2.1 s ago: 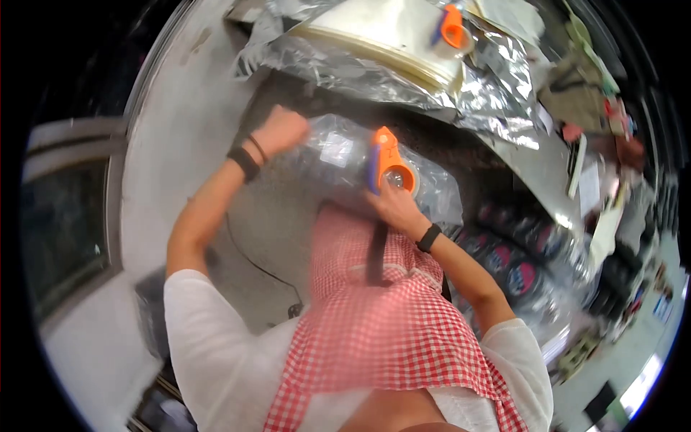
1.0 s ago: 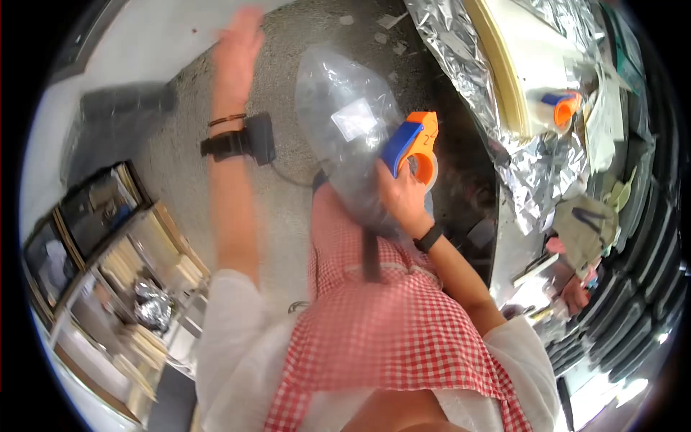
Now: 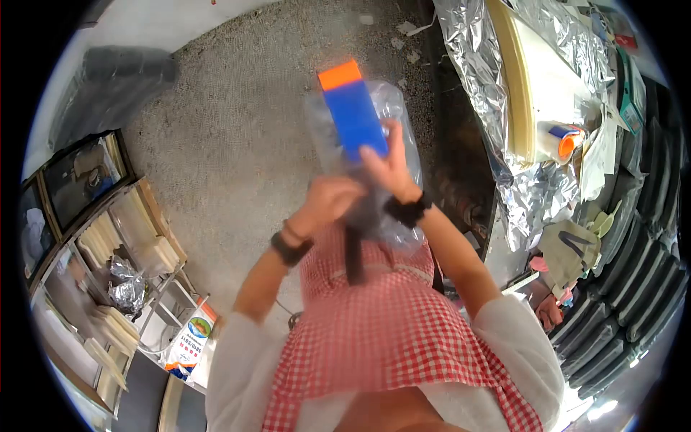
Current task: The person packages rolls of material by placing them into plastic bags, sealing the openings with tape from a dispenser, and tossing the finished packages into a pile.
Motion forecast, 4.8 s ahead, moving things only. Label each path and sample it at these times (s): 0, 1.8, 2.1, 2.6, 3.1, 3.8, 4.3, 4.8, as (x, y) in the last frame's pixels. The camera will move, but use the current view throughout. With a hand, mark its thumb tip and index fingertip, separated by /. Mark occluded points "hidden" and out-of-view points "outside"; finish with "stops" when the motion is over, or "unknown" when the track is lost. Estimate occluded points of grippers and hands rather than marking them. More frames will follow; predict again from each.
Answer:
blue and orange tape dispenser: (353, 112) (362, 73) (356, 81) (389, 84) (381, 90) (411, 200) (399, 179) (345, 139)
clear plastic bag of dark rolls: (365, 160) (375, 85) (395, 126) (398, 97) (365, 97) (382, 111) (330, 87) (279, 126)
left hand: (350, 187)/(359, 178) (409, 186)/(410, 177) (395, 216)/(402, 193) (420, 182)/(421, 170) (388, 126)/(392, 130) (381, 128)/(391, 132) (318, 100)/(331, 112) (270, 139)/(240, 128)
right hand: (361, 148)/(373, 122) (365, 100)/(361, 85) (358, 80)/(359, 94) (392, 90)/(395, 95) (392, 87)/(386, 104) (413, 218)/(418, 215) (393, 183)/(406, 182) (372, 128)/(360, 134)

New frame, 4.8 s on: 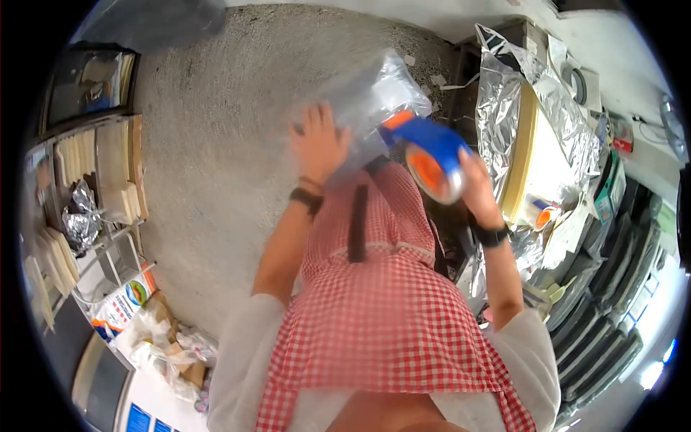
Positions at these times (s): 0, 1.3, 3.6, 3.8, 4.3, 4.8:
blue and orange tape dispenser: (428, 153) (411, 168) (506, 115) (380, 229) (269, 320) (284, 360)
clear plastic bag of dark rolls: (354, 119) (367, 137) hidden hidden hidden hidden
left hand: (341, 126)/(318, 103) (355, 142)/(358, 98) (512, 23)/(518, 29) (451, 154)/(455, 174) (386, 355)/(393, 371) (377, 377)/(391, 381)
right hand: (455, 153)/(437, 154) (413, 159)/(418, 150) (503, 109)/(513, 117) (383, 239)/(387, 240) (280, 328)/(278, 314) (311, 360)/(296, 349)

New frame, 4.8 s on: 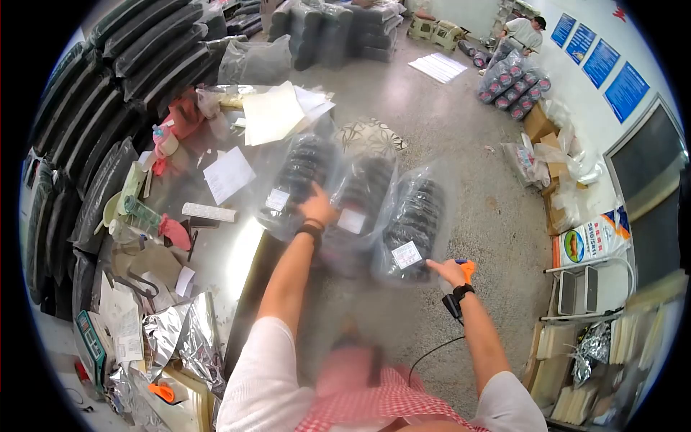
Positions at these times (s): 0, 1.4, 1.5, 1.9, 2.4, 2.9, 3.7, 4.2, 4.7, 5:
blue and orange tape dispenser: (463, 269) outside outside outside outside outside outside outside outside outside
clear plastic bag of dark rolls: (297, 186) outside outside outside stops
clear plastic bag of dark rolls: (357, 211) outside outside outside outside stops
clear plastic bag of dark rolls: (411, 227) (329, 387) (310, 404) outside outside outside outside outside outside outside
left hand: (340, 213)/(318, 191) outside outside outside outside outside outside outside outside outside
right hand: (429, 262)/(441, 273) outside outside outside outside outside outside outside outside outside

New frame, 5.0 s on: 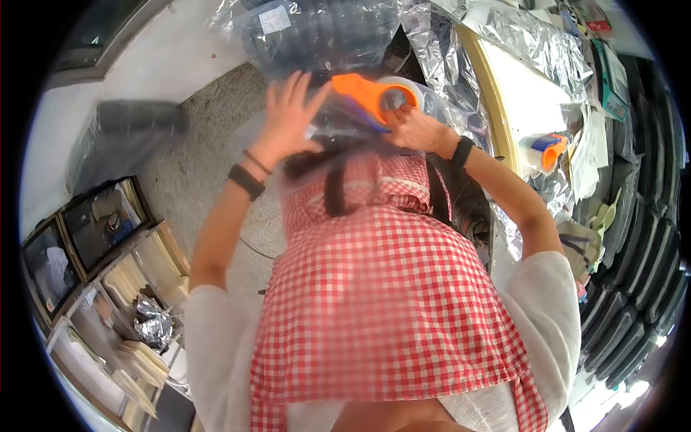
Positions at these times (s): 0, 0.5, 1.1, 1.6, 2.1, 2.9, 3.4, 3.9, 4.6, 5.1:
blue and orange tape dispenser: (378, 99) (398, 91) (437, 77) (455, 69) (373, 96) (384, 184) (437, 212) (386, 287) (388, 293) (385, 283)
clear plastic bag of dark rolls: (345, 124) (336, 133) (349, 127) (360, 131) (330, 126) (365, 125) (373, 191) (358, 228) (362, 222) (361, 220)
left hand: (316, 123)/(324, 104) (359, 126)/(367, 117) (368, 139)/(373, 129) (372, 124)/(362, 131) (365, 102)/(350, 110) (357, 94)/(339, 104) (368, 167)/(349, 163) (344, 205)/(349, 191) (339, 138)/(344, 129) (338, 193)/(334, 175)
right hand: (396, 133)/(395, 129) (408, 141)/(409, 133) (416, 109)/(424, 109) (461, 72)/(455, 61) (381, 92)/(384, 88) (371, 189)/(373, 185) (405, 193)/(418, 196) (382, 272)/(374, 269) (382, 282)/(375, 278) (380, 273)/(374, 271)

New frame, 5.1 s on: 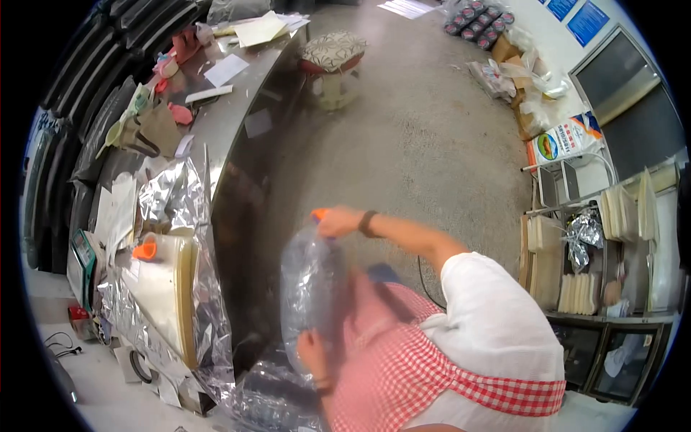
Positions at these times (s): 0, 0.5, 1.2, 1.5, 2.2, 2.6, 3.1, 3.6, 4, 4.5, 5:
blue and orange tape dispenser: (322, 217) (323, 235) (293, 335) (278, 336) (286, 343) (346, 338) (337, 287) (282, 236) (292, 227) (284, 228) (280, 305)
clear plastic bag of dark rolls: (311, 297) (312, 302) (307, 323) (308, 322) (308, 324) (269, 319) (294, 307) (286, 296) (285, 287) (312, 318) (322, 330)
left hand: (316, 329)/(313, 341) (314, 334)/(313, 337) (312, 348)/(312, 352) (319, 345)/(317, 347) (305, 342)/(306, 343) (253, 340)/(256, 345) (288, 345)/(289, 349) (281, 260)/(277, 258) (301, 255)/(290, 252) (301, 301)/(288, 314) (344, 375)/(344, 379)
right hand: (320, 233)/(327, 233) (333, 238)/(321, 227) (271, 332)/(271, 324) (256, 332)/(259, 328) (264, 341)/(265, 336) (354, 337)/(347, 334) (335, 286)/(333, 280) (264, 247)/(275, 237) (282, 248)/(286, 244) (280, 251)/(284, 242) (302, 292)/(299, 301)

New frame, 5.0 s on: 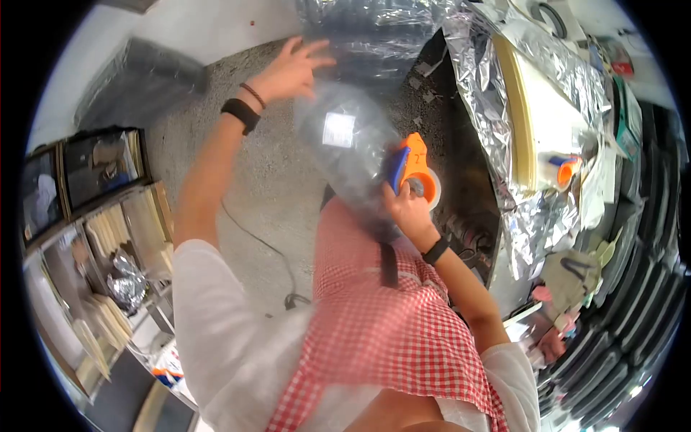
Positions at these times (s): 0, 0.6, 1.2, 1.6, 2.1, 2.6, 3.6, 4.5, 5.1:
blue and orange tape dispenser: (413, 173) (431, 161) (420, 121) (367, 112) (363, 119) (378, 140) (388, 142) (393, 168) (397, 167)
clear plastic bag of dark rolls: (354, 151) (366, 150) (380, 168) (374, 165) (368, 153) (390, 158) (366, 145) (375, 210) (377, 164)
left hand: (308, 100)/(305, 93) (308, 86)/(299, 73) (368, 141)/(370, 121) (398, 186)/(396, 178) (327, 78)/(337, 89) (351, 105)/(345, 98) (444, 214)/(430, 187) (443, 204)/(437, 191) (412, 182)/(414, 178)
right hand: (390, 196)/(391, 184) (409, 189)/(408, 173) (427, 132)/(442, 104) (377, 138)/(386, 110) (377, 147)/(379, 132) (386, 160)/(394, 156) (398, 139)/(401, 138) (393, 159)/(394, 151) (401, 159)/(402, 161)

